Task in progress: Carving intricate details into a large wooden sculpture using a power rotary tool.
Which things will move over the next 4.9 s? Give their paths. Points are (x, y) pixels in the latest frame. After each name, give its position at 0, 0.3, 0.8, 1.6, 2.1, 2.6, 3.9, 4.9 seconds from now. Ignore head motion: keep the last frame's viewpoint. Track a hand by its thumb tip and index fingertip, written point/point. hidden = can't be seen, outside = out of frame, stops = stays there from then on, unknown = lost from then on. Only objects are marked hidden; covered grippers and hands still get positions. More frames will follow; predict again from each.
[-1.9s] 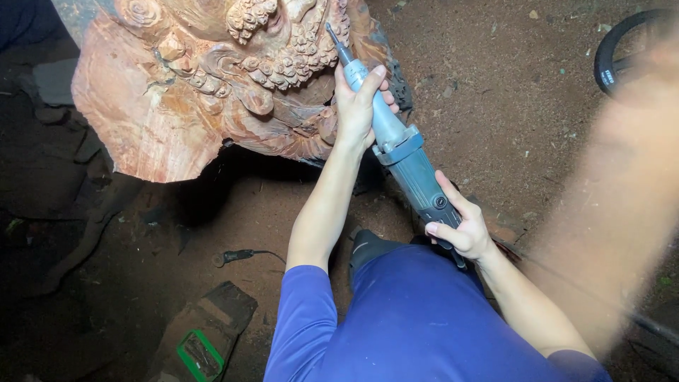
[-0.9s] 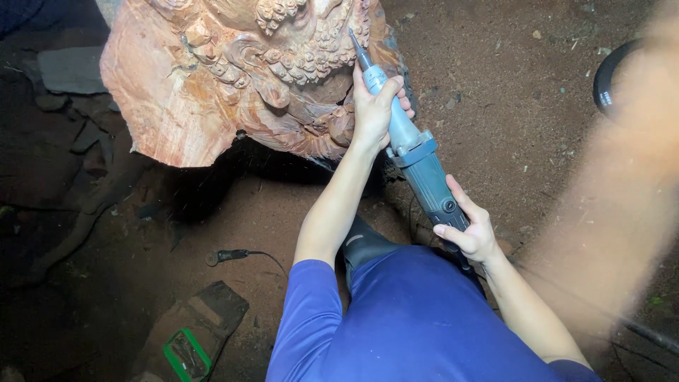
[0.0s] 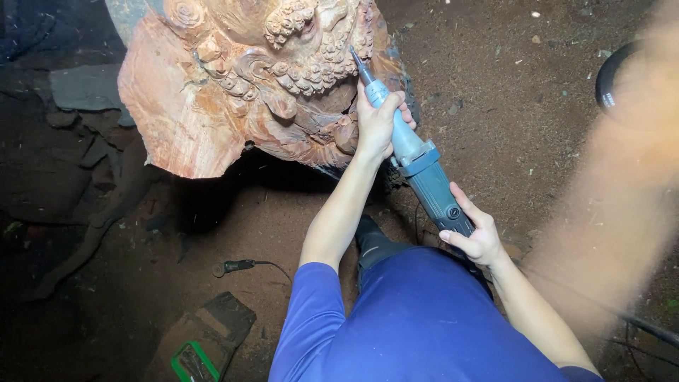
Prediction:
teal and silver rotary grinder: (418, 161) (418, 158) (421, 159) (427, 136) (425, 137) (420, 142) (405, 142) (400, 142)
left hand: (403, 94)/(373, 69) (402, 89)/(375, 66) (401, 94)/(378, 69) (402, 65)/(395, 60) (399, 73)/(383, 52) (386, 81)/(374, 58) (351, 80)/(356, 69) (349, 81)/(355, 60)
right hand: (442, 233)/(454, 186) (443, 230)/(455, 183) (445, 231)/(455, 184) (465, 198)/(473, 149) (464, 204)/(469, 154) (459, 206)/(462, 158) (460, 200)/(457, 156) (451, 201)/(449, 157)

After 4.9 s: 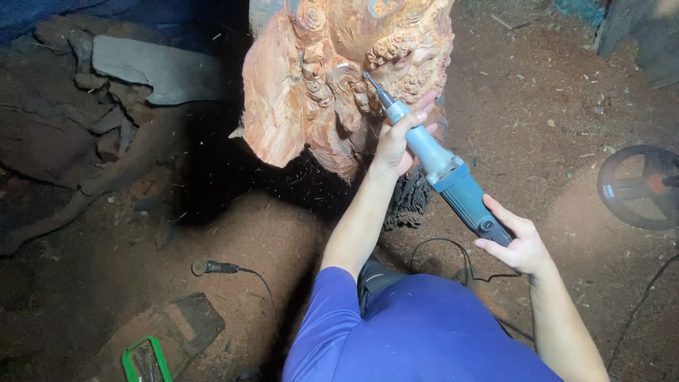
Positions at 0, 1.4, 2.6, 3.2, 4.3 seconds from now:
left hand: (428, 112)/(432, 96) (442, 86)/(434, 63) (431, 97)/(430, 63) (421, 105)/(425, 77) (419, 105)/(426, 76)
right hand: (479, 244)/(487, 202) (479, 251)/(499, 199) (483, 251)/(497, 200) (466, 262)/(480, 211) (479, 257)/(491, 205)

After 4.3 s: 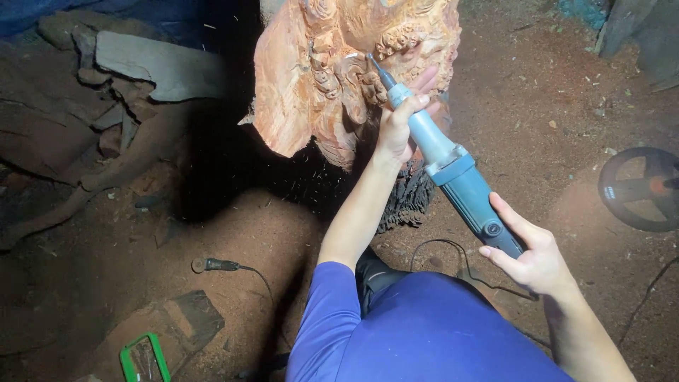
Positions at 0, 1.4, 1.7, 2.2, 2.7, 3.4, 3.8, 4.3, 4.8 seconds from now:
left hand: (426, 98)/(433, 70) (425, 96)/(432, 71) (426, 98)/(432, 71) (428, 100)/(432, 73) (430, 98)/(434, 74) (444, 90)/(439, 75) (432, 92)/(437, 72) (426, 96)/(436, 73) (461, 86)/(446, 74)

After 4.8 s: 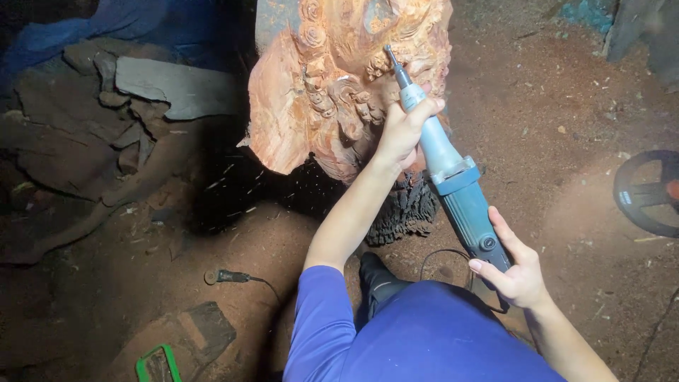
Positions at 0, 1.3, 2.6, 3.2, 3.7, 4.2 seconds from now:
left hand: (448, 102)/(436, 89) (441, 99)/(433, 77) (436, 108)/(436, 89) (440, 107)/(436, 85) (448, 111)/(439, 88) (444, 108)/(437, 107)
right hand: (475, 262)/(494, 213) (459, 254)/(478, 207) (457, 258)/(476, 212) stops

